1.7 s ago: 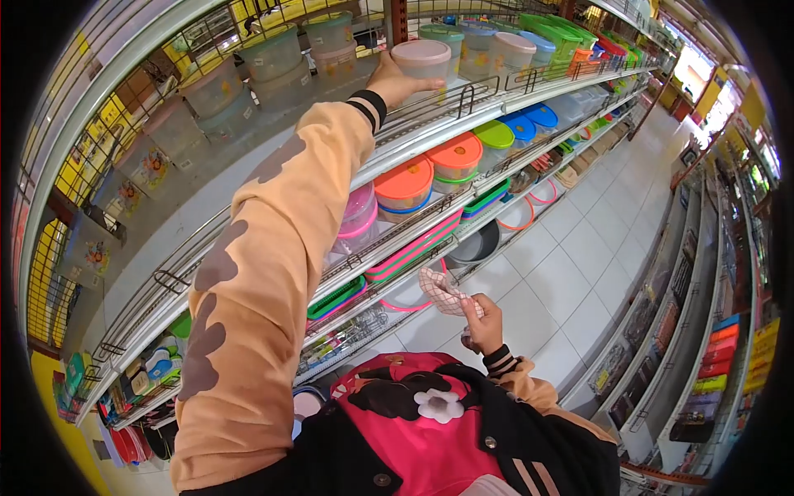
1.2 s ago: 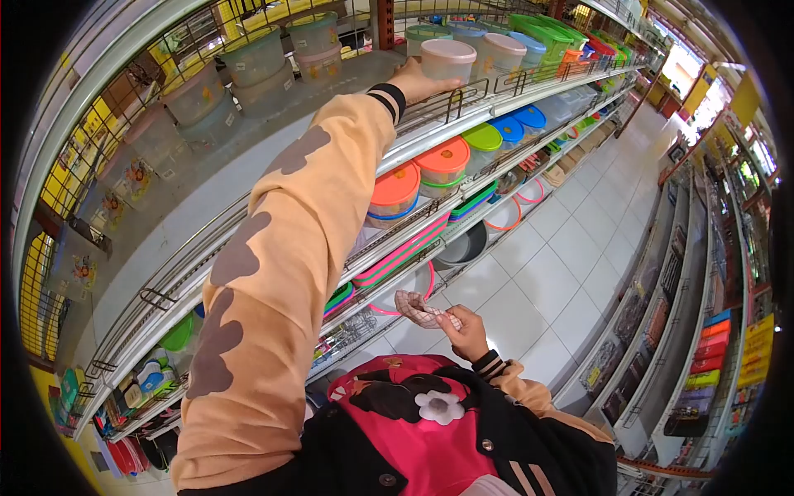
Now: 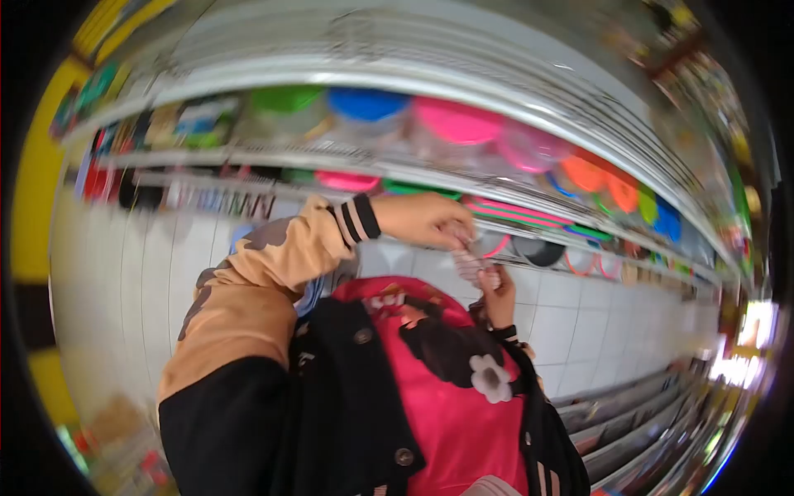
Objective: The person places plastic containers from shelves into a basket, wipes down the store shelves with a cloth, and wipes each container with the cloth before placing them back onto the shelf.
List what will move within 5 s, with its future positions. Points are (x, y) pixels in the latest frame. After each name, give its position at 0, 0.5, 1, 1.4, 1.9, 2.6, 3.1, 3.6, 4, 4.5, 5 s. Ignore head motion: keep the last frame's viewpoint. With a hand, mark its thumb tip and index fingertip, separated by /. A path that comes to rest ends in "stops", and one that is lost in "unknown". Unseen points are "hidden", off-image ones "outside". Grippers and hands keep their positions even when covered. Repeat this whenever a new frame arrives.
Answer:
pink checkered cloth: (475, 263) (381, 251) (344, 284) (351, 253) (333, 241) (399, 180) (436, 219) (432, 255) (449, 199) (488, 228) (497, 256)
clear container with light blue lid: hidden (268, 266) (268, 266) (261, 261) (256, 215) (361, 244) (401, 264) (380, 227) (395, 221) (419, 248) (456, 258)
left hand: (455, 246)/(473, 233) (248, 283)/(236, 273) (277, 268)/(263, 255) (262, 261)/(253, 254) (248, 219)/(266, 212) (368, 268)/(352, 197) (396, 302)/(371, 205) (373, 243)/(345, 192) (358, 215)/(396, 205) (399, 264)/(401, 220) (438, 311)/(443, 197)
right hand: (478, 273)/(483, 270) (386, 249)/(388, 250) (349, 298)/(356, 289) (348, 264)/(358, 255) (339, 221)/(348, 213) (425, 190)/(442, 160) (434, 225)/(418, 187) (442, 225)/(427, 189) (450, 224)/(471, 181) (497, 212)/(486, 184) (510, 235)/(520, 213)

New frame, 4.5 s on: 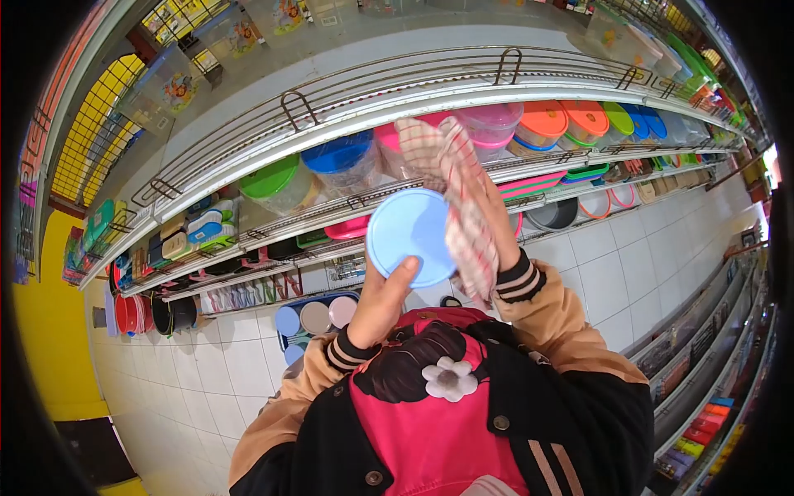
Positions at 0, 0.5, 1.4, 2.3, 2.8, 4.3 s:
pink checkered cloth: (462, 198) (476, 215) (568, 254) (546, 261) (507, 256) (384, 311)
clear container with light blue lid: (412, 237) (433, 231) (569, 33) (607, 50) (601, 46) (601, 46)
left hand: (405, 258)/(398, 228) (457, 286)/(414, 191) (589, 42)/(557, 21) (618, 49)/(588, 28) (579, 123)/(592, 70) (357, 351)/(350, 357)
right hand: (458, 182)/(445, 167) (476, 193)/(479, 174) (585, 241)/(583, 231) (556, 251)/(556, 246) (513, 245)/(512, 238) (382, 308)/(383, 296)

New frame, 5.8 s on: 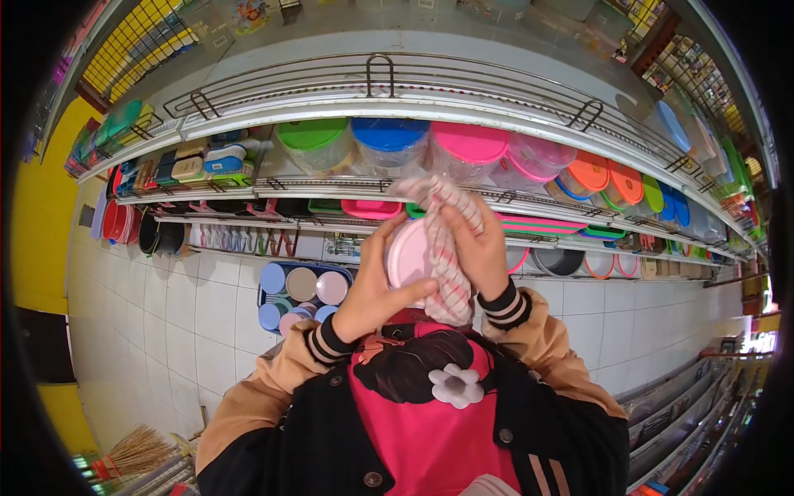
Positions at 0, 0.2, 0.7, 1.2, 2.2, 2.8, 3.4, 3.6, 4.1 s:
pink checkered cloth: (447, 242) (475, 222) (441, 239) (444, 235) (488, 283) (468, 263) (413, 244) (406, 270) (377, 219)
clear container with pale pink lid: (411, 257) (414, 253) (404, 259) (414, 243) (459, 258) (424, 258) (345, 273) (318, 276) (352, 273)
left hand: (434, 288)/(396, 220) (408, 262)/(384, 207) (409, 275)/(397, 226) (429, 274)/(384, 205) (454, 303)/(425, 219) (427, 296)/(385, 207) (372, 308)/(324, 243) (329, 293)/(305, 248) (373, 283)/(326, 234)
right hand: (442, 216)/(443, 201) (481, 213)/(472, 188) (443, 228)/(439, 201) (448, 233)/(451, 206) (484, 231)/(461, 215) (465, 226)/(437, 220) (400, 232)/(379, 233) (393, 205)/(361, 214) (378, 228)/(377, 211)

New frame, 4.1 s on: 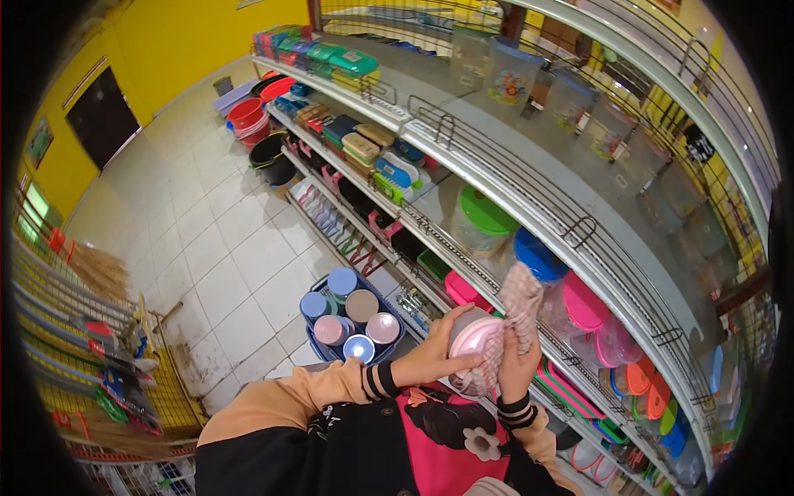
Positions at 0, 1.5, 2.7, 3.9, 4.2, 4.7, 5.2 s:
pink checkered cloth: (511, 322) (553, 468) (551, 439) (439, 360) (430, 353) (461, 287) (525, 352)
clear container with pale pink lid: (476, 347) (727, 367) stops
clear container with pale pink lid: (329, 330) hidden hidden (330, 324) (334, 320) (426, 294) (501, 341)
left hand: (479, 363)/(468, 305) (743, 353)/(737, 351) (715, 394)/(722, 377) (327, 337)/(314, 337) (329, 331)/(320, 331) (412, 297)/(421, 292) (479, 356)/(518, 305)
right hand: (509, 330)/(513, 317) (549, 470)/(556, 466) (552, 441)/(556, 434) (438, 364)/(444, 361) (430, 358)/(435, 353) (453, 314)/(469, 290) (533, 337)/(531, 321)

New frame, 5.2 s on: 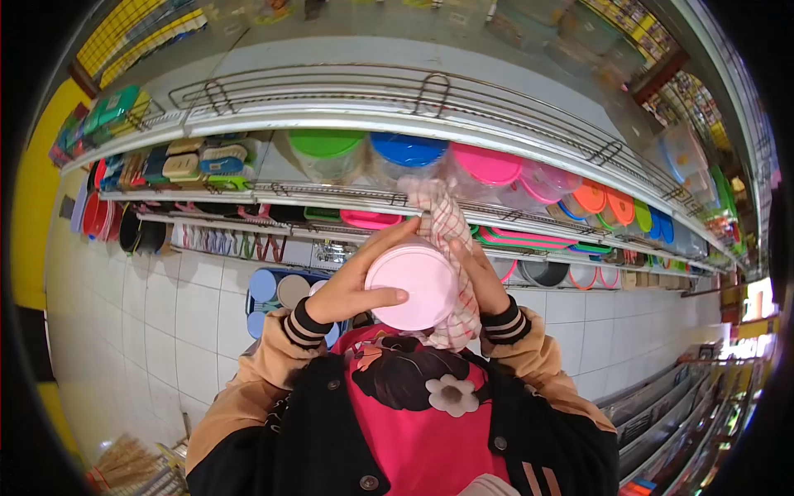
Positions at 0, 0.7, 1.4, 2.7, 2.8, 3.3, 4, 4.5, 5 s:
pink checkered cloth: (454, 260) (488, 257) (555, 269) (526, 278) (535, 266) (561, 296) (559, 316) (544, 310) (467, 288)
clear container with pale pink lid: (412, 284) (471, 272) (498, 277) (471, 259) (500, 258) (699, 129) (642, 147) stops
left hand: (405, 304)/(410, 220) (494, 287)/(462, 232) (514, 306)/(480, 249) (488, 270)/(478, 251) (516, 279)/(491, 243) (691, 99)/(669, 87) (649, 129)/(623, 127) (675, 134)/(647, 90) (314, 236)/(319, 232)
right hand: (451, 243)/(439, 222) (479, 282)/(502, 230) (562, 241)/(547, 235) (516, 285)/(564, 246) (525, 279)/(553, 245) (555, 303)/(559, 291) (552, 322)/(560, 308) (539, 314)/(545, 299) (460, 297)/(459, 288)

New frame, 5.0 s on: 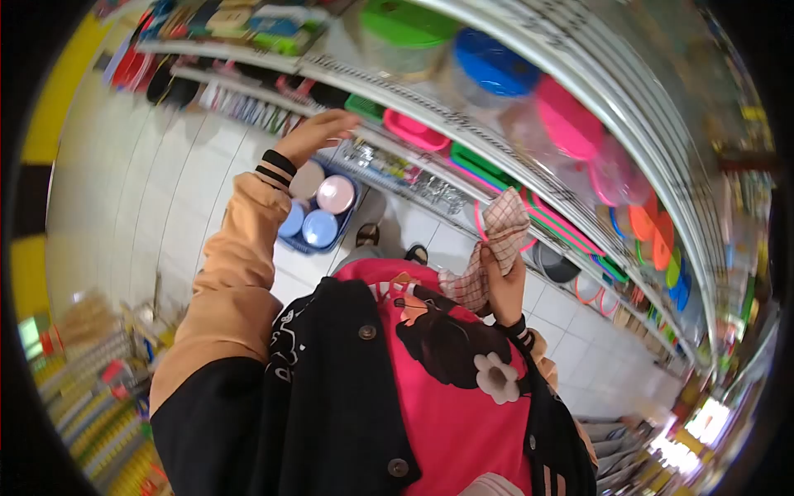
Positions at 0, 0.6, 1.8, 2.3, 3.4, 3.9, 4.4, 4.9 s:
pink checkered cloth: (494, 246) (405, 236) (396, 208) (421, 182) (541, 216) (524, 235) (494, 245) (496, 260)
clear container with light blue lid: (290, 218) (290, 218) (297, 187) (399, 216) (451, 193) (442, 202) (464, 198) (466, 209)
left hand: (350, 120)/(357, 119) (298, 237)/(290, 242) (283, 201)/(278, 202) (388, 169)/(381, 173) (425, 183)/(457, 186) (422, 186)/(452, 182) (424, 158)/(459, 167) (439, 154)/(470, 174)
right hand: (484, 251)/(485, 241) (400, 243)/(404, 230) (393, 218)/(397, 201) (415, 205)/(439, 149) (546, 224)/(535, 187) (520, 249)/(511, 212) (536, 199)/(505, 179) (532, 201)/(498, 182)

